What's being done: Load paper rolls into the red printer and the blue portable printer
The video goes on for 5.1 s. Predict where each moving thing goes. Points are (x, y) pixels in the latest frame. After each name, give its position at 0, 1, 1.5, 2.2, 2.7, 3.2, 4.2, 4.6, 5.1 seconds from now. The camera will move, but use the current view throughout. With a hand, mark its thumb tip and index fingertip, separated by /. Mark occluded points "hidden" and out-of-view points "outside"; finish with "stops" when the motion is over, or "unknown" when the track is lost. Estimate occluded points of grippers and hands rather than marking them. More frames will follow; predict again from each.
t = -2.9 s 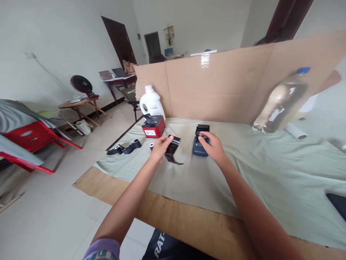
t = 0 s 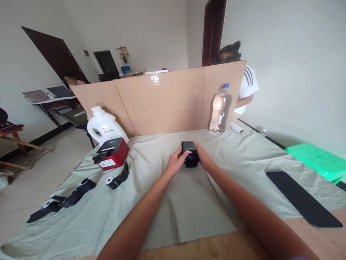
blue portable printer: (189, 154) (235, 145) stops
red printer with black lid: (112, 154) (112, 154) (112, 154) (124, 140) (171, 156) (169, 158) stops
left hand: (189, 152)/(186, 148) (230, 144)/(221, 141) (79, 147)/(77, 145) (110, 141)/(112, 136) (158, 162)/(158, 153) (157, 166)/(157, 157) (156, 165)/(158, 161) (156, 164)/(159, 156) (158, 157)/(158, 148)
right hand: (194, 142)/(188, 144) (246, 133)/(237, 134) (150, 151)/(151, 142) (120, 152)/(131, 130) (169, 170)/(180, 142) (167, 173)/(178, 146) (170, 171)/(178, 148) stops

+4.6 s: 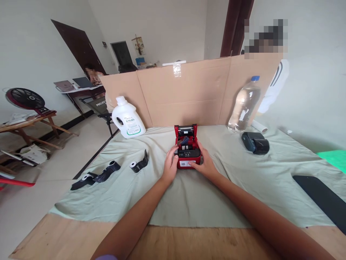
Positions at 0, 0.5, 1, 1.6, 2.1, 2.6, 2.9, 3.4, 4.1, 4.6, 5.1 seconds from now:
black paper roll: (185, 143) (185, 143) (185, 143) (187, 145) (189, 144) (193, 153) (196, 150) (199, 145) (199, 147) (196, 148) (124, 162)
left hand: (177, 155)/(179, 147) (178, 148)/(178, 140) (175, 146)/(178, 146) (185, 147)/(187, 145) (185, 144)/(187, 140) (193, 152)/(195, 144) (193, 149)/(193, 139) (198, 151)/(191, 128) (198, 152)/(195, 129) (198, 153)/(197, 144) (127, 160)/(124, 153)
right hand: (189, 162)/(199, 140) (189, 162)/(197, 142) (190, 162)/(197, 142) (190, 163)/(195, 143) (194, 160)/(196, 142) (203, 148)/(198, 141) (206, 151)/(201, 142) (213, 145)/(210, 138) (211, 146)/(209, 139) (208, 146)/(203, 144) (179, 188)/(175, 186)

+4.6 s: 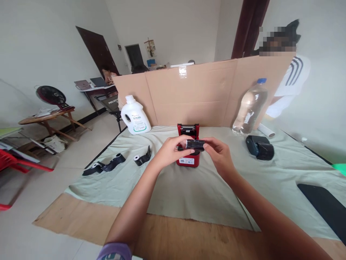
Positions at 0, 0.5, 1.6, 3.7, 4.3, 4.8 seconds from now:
black paper roll: (194, 146) (128, 154) (123, 166) (123, 166) (124, 159) (122, 161)
black paper roll: (95, 168) (95, 168) (95, 168) (89, 172) stops
left hand: (194, 150)/(195, 142) (131, 152)/(128, 145) (101, 168)/(96, 166) (96, 168)/(88, 166) (123, 164)/(121, 158) (124, 164)/(118, 160)
right hand: (204, 144)/(200, 142) (176, 182)/(172, 180) stops

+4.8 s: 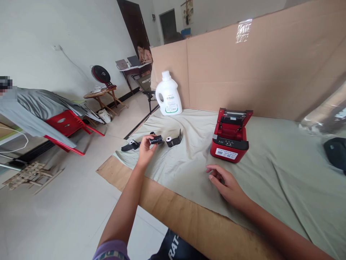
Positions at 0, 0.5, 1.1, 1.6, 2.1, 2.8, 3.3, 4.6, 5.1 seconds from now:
black paper roll: (152, 134) hidden hidden (150, 135) (205, 126) (233, 135) (235, 135) hidden hidden
left hand: (158, 143)/(153, 139) (156, 142)/(153, 136) (160, 137)/(161, 130) (154, 135)/(154, 131) (200, 116)/(197, 113) (229, 141)/(234, 139) (226, 138)/(225, 142) (223, 138)/(227, 139) (220, 134)/(224, 123)
right hand: (209, 174)/(205, 169) (210, 175)/(206, 170) (210, 175)/(205, 170) (210, 176)/(205, 171) (233, 147)/(227, 142) (235, 135)/(230, 136) (251, 111)/(246, 113) (249, 135)/(244, 128) (249, 136)/(249, 128)

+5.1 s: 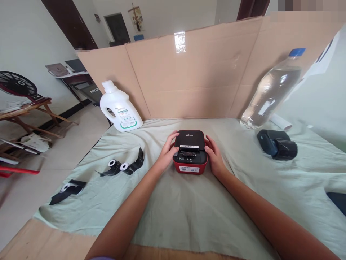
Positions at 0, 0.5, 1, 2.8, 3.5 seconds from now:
blue portable printer: (276, 144) (276, 144) (276, 144) (279, 146) (200, 152)
red printer with black lid: (190, 152) (190, 152) (191, 153) (127, 134) (127, 134)
left hand: (179, 149)/(181, 136) (179, 149)/(178, 134) (178, 150)/(180, 137) (216, 215)/(220, 191) (217, 227)/(221, 197)
right hand: (205, 145)/(205, 135) (203, 147)/(202, 136) (205, 152)/(202, 140) (271, 141)/(289, 135) (193, 153)/(210, 138)

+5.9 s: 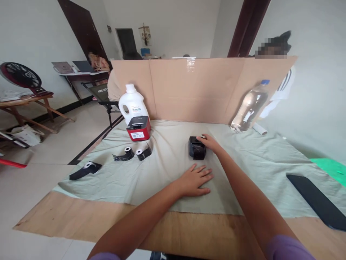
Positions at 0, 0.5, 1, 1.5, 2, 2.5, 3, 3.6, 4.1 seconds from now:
black paper roll: hidden hidden hidden hidden hidden (196, 146) (197, 142) (126, 158) (110, 171)
left hand: (211, 191)/(214, 178) (191, 145)/(194, 136) (191, 134)/(192, 137) (191, 144)/(192, 134) (191, 135)/(191, 139) (196, 141)/(197, 141) (195, 145)/(199, 143) (130, 160)/(127, 155) (111, 173)/(104, 171)
right hand: (197, 137)/(201, 135) (205, 137)/(203, 135) (204, 139)/(202, 136) (204, 143)/(202, 136) stops

